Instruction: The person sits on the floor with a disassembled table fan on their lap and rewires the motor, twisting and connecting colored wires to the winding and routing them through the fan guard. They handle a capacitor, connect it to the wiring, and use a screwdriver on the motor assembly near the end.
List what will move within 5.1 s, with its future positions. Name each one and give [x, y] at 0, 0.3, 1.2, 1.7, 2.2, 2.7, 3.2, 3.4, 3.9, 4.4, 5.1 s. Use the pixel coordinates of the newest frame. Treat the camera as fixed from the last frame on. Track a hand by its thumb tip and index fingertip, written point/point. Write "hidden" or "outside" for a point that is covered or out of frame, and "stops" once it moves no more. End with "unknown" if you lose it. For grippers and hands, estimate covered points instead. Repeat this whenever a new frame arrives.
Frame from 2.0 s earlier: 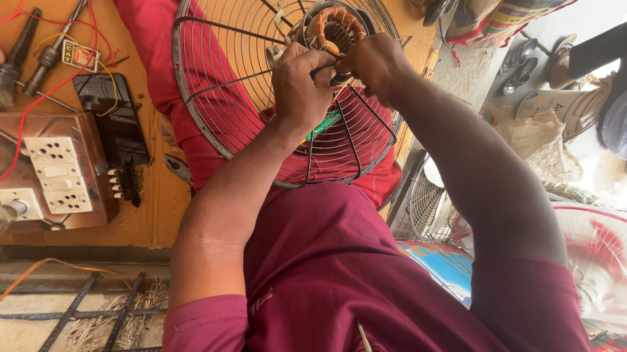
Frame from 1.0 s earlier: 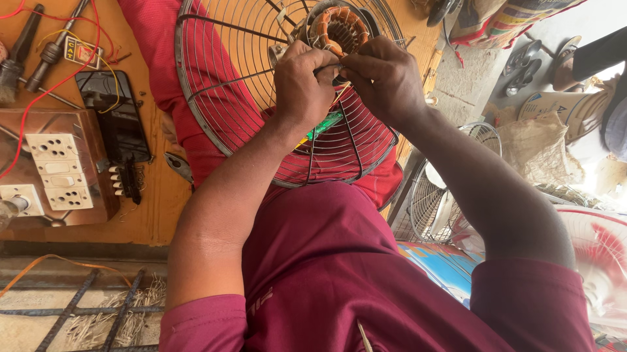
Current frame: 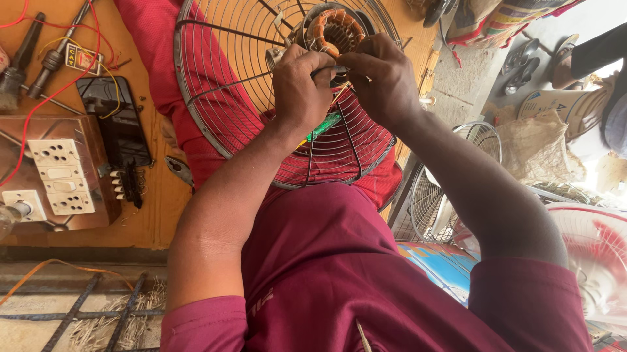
right hand: [348, 66]/[336, 53] [340, 74]/[335, 55] [353, 57]/[358, 75] [338, 75]/[336, 59] [331, 66]/[339, 75] [345, 76]/[340, 56] [331, 59]/[336, 62] [333, 65]/[341, 75] [347, 80]/[344, 58] [339, 64]/[344, 60] [337, 54]/[342, 69]

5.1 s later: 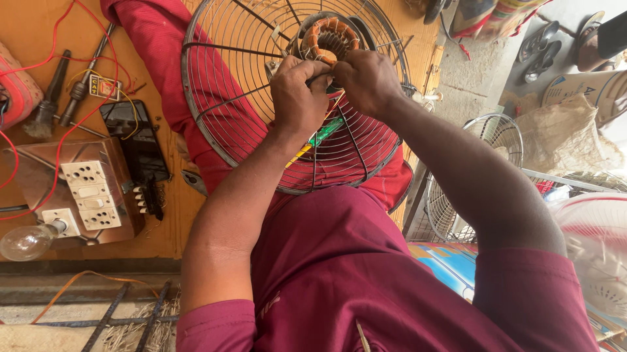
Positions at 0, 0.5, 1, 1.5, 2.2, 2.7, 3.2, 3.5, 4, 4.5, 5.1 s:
black motor wire: [331, 71] [333, 69] [328, 75] [327, 76] [318, 72] stops
left hand: [334, 67]/[334, 60] [331, 68]/[333, 61] [322, 76]/[325, 64] [322, 75]/[324, 65] [318, 77]/[320, 67] [316, 77]/[317, 66] [313, 79]/[314, 72] stops
right hand: [330, 57]/[337, 71] [331, 61]/[334, 52] [327, 50]/[340, 47] [330, 62]/[333, 56] [319, 57]/[329, 65] [334, 67]/[339, 67] [329, 74]/[333, 71] [329, 67]/[334, 64] [328, 78]/[325, 69] [323, 80]/[321, 66] [324, 69]/[326, 63]

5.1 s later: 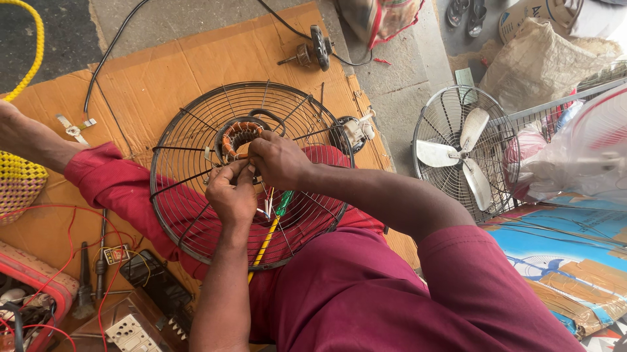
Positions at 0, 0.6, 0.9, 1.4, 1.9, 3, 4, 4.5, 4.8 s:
black motor wire: [249, 162] [245, 165] [245, 165] [295, 152] [296, 158] [303, 135] [300, 136] [298, 137] [304, 135]
left hand: [250, 166]/[248, 160] [248, 166]/[250, 158] [246, 169]/[250, 161] [265, 192]/[248, 178] [274, 209]/[260, 187] [270, 206]/[255, 187] [251, 207]/[238, 190] stops
right hand: [245, 159]/[246, 153] [251, 170]/[240, 160] [253, 172]/[240, 161] [306, 160]/[303, 152] [296, 178]/[293, 174] [323, 130]/[317, 124] [322, 122]/[325, 123] [316, 129]/[319, 129] [304, 153]/[305, 152]

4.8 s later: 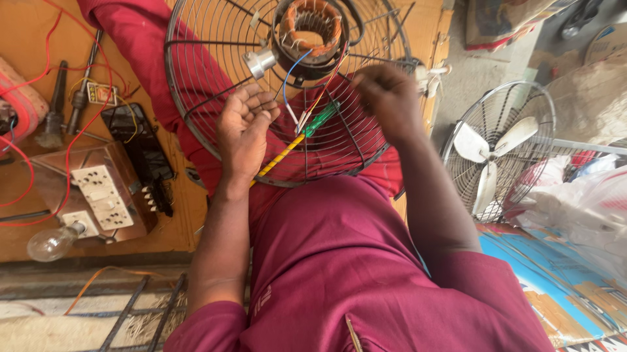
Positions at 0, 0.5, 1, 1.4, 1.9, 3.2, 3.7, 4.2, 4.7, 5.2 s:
fan motor with wire guard: [310, 39] [310, 39] [310, 39] [310, 39] [310, 39] [310, 31] [310, 31] [312, 32] [311, 34] [296, 41]
yellow motor wire: [321, 94] [320, 95] [345, 85] [378, 97] [334, 88] [325, 62] [326, 64] [328, 64] [324, 67] [309, 74]
left hand: [266, 111]/[259, 87] [265, 112]/[258, 88] [263, 112]/[257, 88] [264, 112]/[257, 89] [298, 96]/[300, 82] [317, 67]/[313, 57] [318, 68]/[315, 63] [317, 71]/[317, 65] [314, 76]/[313, 67] [290, 82]/[290, 70]
right hand: [356, 80]/[356, 80] [319, 84]/[331, 105] [336, 92]/[339, 104] [368, 105]/[371, 112] [331, 117]/[338, 108] [336, 75]/[339, 70] [334, 80]/[338, 74] [338, 74]/[340, 67] [332, 73]/[333, 64] [303, 61]/[307, 50]

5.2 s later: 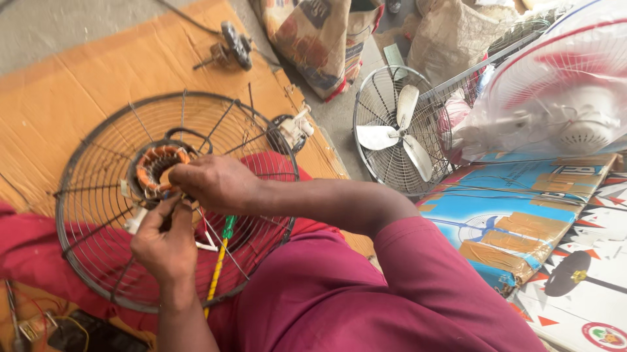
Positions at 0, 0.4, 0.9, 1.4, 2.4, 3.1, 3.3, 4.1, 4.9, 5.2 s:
fan motor with wire guard: [164, 174] [162, 173] [169, 166] stops
yellow motor wire: [183, 195] [182, 196] [188, 190] [194, 185] [193, 187] [195, 185] stops
left hand: [183, 204]/[177, 195] [182, 202]/[176, 193] [191, 197]/[185, 190] [192, 190]/[190, 185] stops
right hand: [171, 189]/[167, 180] [165, 179]/[166, 169] [192, 155]/[191, 150] [204, 183]/[193, 179] [202, 188]/[189, 180] [206, 162]/[198, 158] [207, 182]/[187, 175] [204, 170]/[212, 180] [195, 180]/[201, 176] [208, 170]/[208, 175]

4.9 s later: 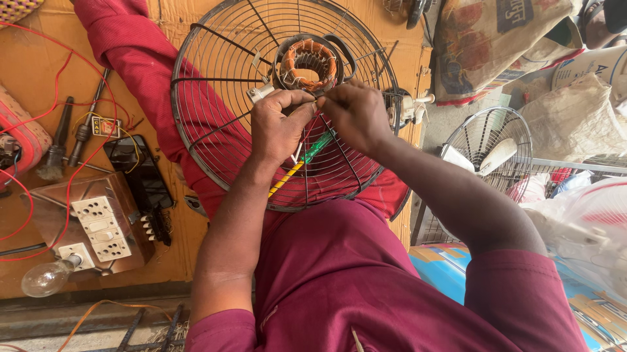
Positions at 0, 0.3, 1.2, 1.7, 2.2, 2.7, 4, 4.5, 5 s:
right hand: [321, 98]/[326, 99] [334, 97]/[331, 101] [327, 97]/[326, 108] [327, 109]/[325, 92] [327, 110]/[324, 95] [326, 100]/[323, 97] [335, 93]/[330, 87] [321, 86]/[321, 91] [340, 101]/[336, 92]

